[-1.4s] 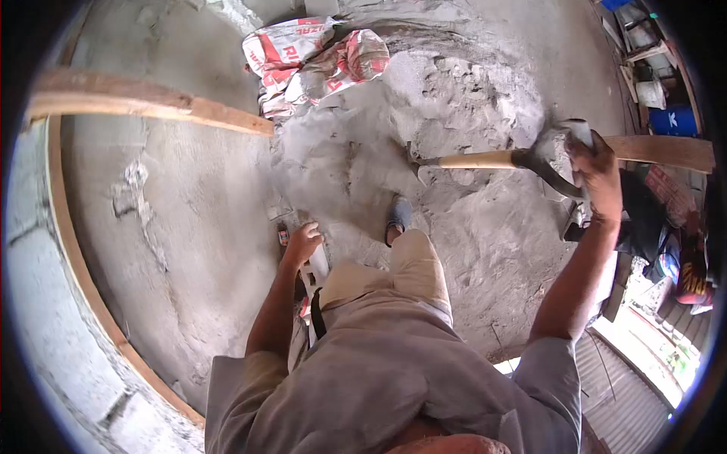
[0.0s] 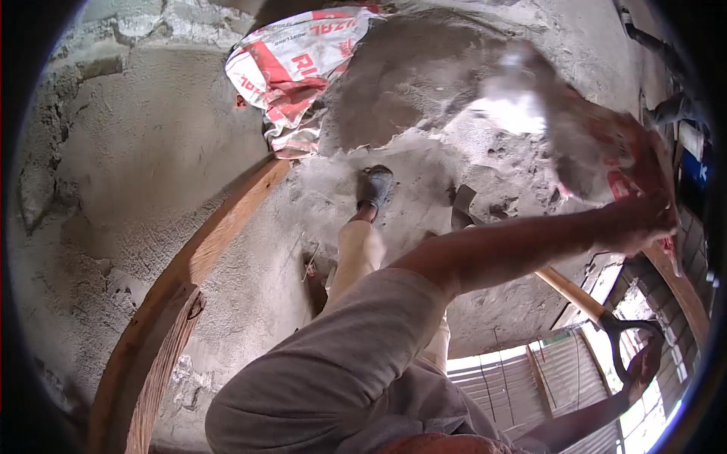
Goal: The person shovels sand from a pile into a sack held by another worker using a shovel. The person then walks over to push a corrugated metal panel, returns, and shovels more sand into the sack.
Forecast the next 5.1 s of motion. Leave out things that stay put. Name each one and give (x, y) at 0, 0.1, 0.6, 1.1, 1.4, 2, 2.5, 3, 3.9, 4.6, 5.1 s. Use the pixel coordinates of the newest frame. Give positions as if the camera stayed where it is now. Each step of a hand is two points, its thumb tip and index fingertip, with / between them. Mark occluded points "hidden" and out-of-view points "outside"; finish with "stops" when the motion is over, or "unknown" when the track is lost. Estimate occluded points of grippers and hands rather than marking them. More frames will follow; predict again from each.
shovel with wooden shaft and black D-grip: (551, 277) (545, 271) (533, 256) (536, 247) (551, 258) (538, 243) (538, 243) (547, 253) (529, 414) (535, 444) (563, 431)
crumpled red and white cement sack: (596, 148) (598, 143) (546, 90) (546, 90) (546, 90) hidden hidden hidden hidden hidden hidden
white cement sack with red lettering: (293, 59) (293, 59) (293, 67) (431, 41) (607, 88) (562, 129) stops
torn dusty red and white cement sack: (295, 134) (295, 134) (295, 134) (295, 134) (295, 134) (295, 134) (289, 117) (292, 117) (331, 331) (397, 364) (660, 299)
left hand: (644, 227)/(663, 219) (636, 218)/(663, 203) (261, 87)/(253, 87) (464, 26)/(469, 29) (655, 187)/(660, 158) (287, 122)/(285, 112) (304, 132)/(300, 125) (241, 141)/(244, 131) (237, 333)/(226, 303) (446, 363)/(429, 334) (589, 338)/(602, 321)
right hand: (647, 356)/(654, 339) (644, 357)/(655, 340) (662, 343)/(669, 329) (673, 328)/(674, 314) (663, 334)/(675, 314) (673, 311)/(678, 296) (674, 308)/(681, 292) (669, 317)/(675, 294) (590, 420)/(594, 414) (562, 446)/(577, 429) (582, 429)/(591, 416)

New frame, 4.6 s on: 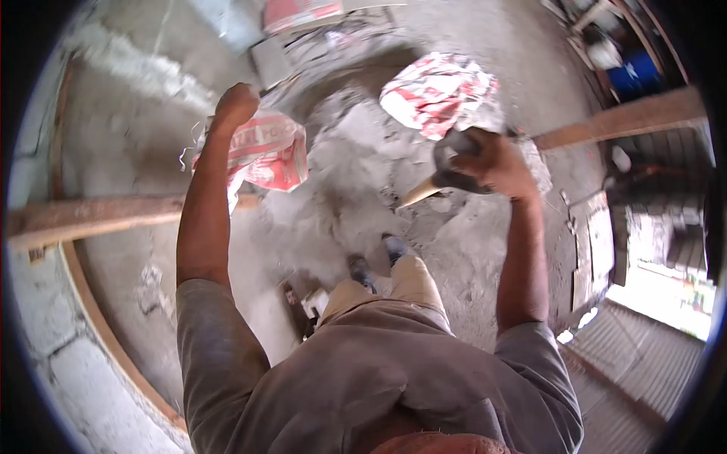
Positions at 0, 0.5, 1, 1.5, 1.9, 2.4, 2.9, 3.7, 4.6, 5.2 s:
shovel with wooden shaft and black D-grip: (425, 188) (484, 188) (495, 247) (470, 313) (559, 374) (608, 380) (621, 344) (647, 323) (665, 307) (671, 311)
torn dusty red and white cement sack: (264, 153) (496, 66) (495, 82) (495, 82) (495, 82) (495, 82) (495, 82) (495, 82) hidden hidden
left hand: (254, 94)/(252, 96) (464, 143)/(461, 125) (299, 321)/(300, 316) (319, 292)/(320, 289) (327, 320)/(325, 320) (476, 289)/(472, 281) (535, 247)/(532, 245) (607, 229)/(605, 229) (690, 226)/(690, 211) (688, 226)/(688, 213)
right hand: (460, 162)/(461, 143) (519, 176)/(518, 165) (498, 232)/(503, 214) (469, 326)/(480, 310) (589, 370)/(598, 362) (617, 388)/(621, 386) (624, 362)/(623, 365) (653, 329)/(651, 332) (667, 325)/(664, 329) (672, 323)/(670, 327)

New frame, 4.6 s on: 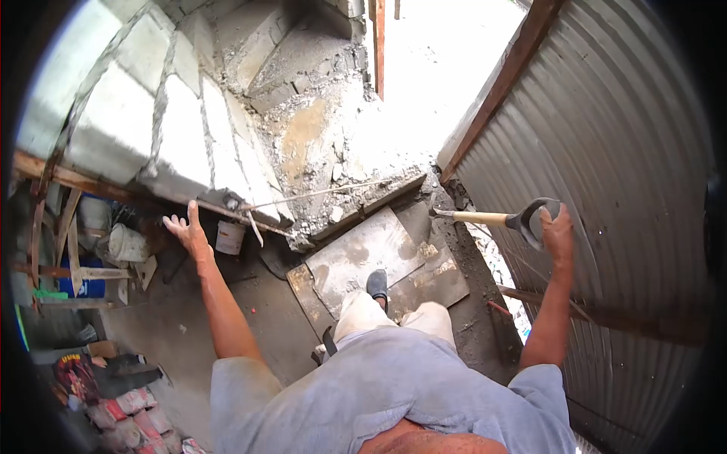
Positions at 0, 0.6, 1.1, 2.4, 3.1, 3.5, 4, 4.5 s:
shovel with wooden shaft and black D-grip: (483, 218) (492, 134) (493, 117) (462, 73) (474, 104) (478, 101) (478, 140) (491, 165)
left hand: (193, 203)/(167, 215) (206, 166)/(180, 192) (215, 173)/(186, 197) (357, 8)/(352, 10) (353, 72)/(349, 75) (365, 65)/(361, 68) (396, 89)/(394, 90) (470, 58)/(471, 46)
right hand: (546, 207)/(556, 205) (532, 106)/(538, 110) (524, 88)/(528, 91) (496, 74)/(508, 79) (522, 111)/(531, 118) (526, 107)/(538, 118) (528, 160)/(544, 176) (548, 200)/(559, 213)

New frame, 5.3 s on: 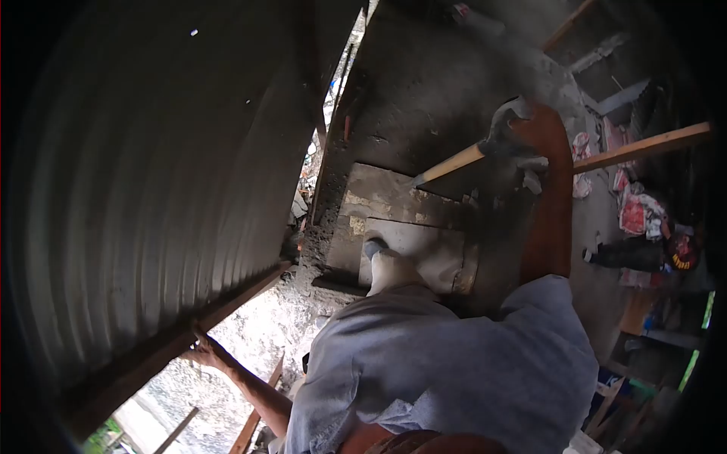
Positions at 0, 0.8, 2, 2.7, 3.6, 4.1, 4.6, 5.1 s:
shovel with wooden shaft and black D-grip: (452, 163) (522, 135) (537, 78) (554, 31) (562, 38) (567, 32) (556, 15) (560, 17)
left hand: (188, 323)/(168, 334) (243, 202)/(213, 209) (416, 56)/(405, 58) (444, 32)/(437, 34) (456, 8)/(457, 8) outside outside outside
right hand: (513, 120)/(522, 103) (548, 135)/(553, 133) (574, 73)/(578, 75) (577, 33)/(580, 37) (589, 44)/(593, 49) (590, 38)/(594, 43) (572, 18)/(573, 20) (576, 22)/(578, 25)

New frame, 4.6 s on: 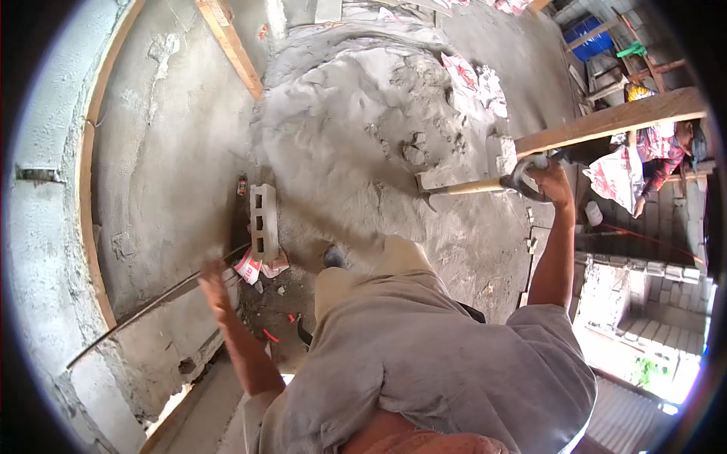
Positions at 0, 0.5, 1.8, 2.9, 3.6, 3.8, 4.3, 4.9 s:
shovel with wooden shaft and black D-grip: (475, 186) (472, 170) (459, 137) (442, 246) (432, 228) (427, 213) (420, 223) (447, 255)
left hand: (227, 287)/(218, 262) (346, 417)/(446, 381) (374, 166)/(372, 170) (450, 263)/(447, 267) (437, 242)/(434, 244) (433, 207)/(430, 208) (426, 233)/(423, 233) (447, 266)/(443, 256)
right hand: (530, 166)/(532, 163) (523, 144)/(524, 137) (492, 132)/(490, 149) (459, 307)/(475, 303) (444, 307)/(441, 309) (429, 281)/(427, 283) (409, 324)/(406, 326) (406, 346)/(402, 343)

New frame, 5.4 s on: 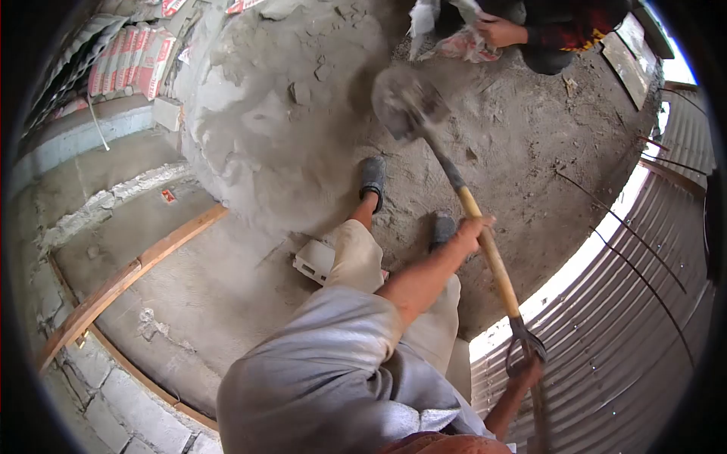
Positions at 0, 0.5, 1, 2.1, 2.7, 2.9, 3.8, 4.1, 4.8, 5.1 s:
shovel with wooden shaft and black D-grip: (470, 207) (373, 136) (351, 150) (478, 180) (480, 168) (418, 103) (400, 194) (449, 173) (446, 174) (387, 91)
left hand: (492, 214)/(488, 218) (379, 123)/(379, 128) (373, 149)/(371, 152) (481, 162)/(462, 147) (497, 170)/(492, 174) (420, 86)/(423, 91) (430, 203)/(421, 201) (474, 195)/(457, 183) (478, 182)/(473, 185) (402, 89)/(403, 90)
right hand: (531, 350)/(528, 355) (473, 209)/(473, 214) (473, 247)/(472, 250) (518, 323)/(512, 323) (545, 318)/(541, 321) (507, 185)/(505, 190) (497, 334)/(496, 330) (506, 337)/(502, 340) (555, 328)/(552, 332) (543, 204)/(536, 212)

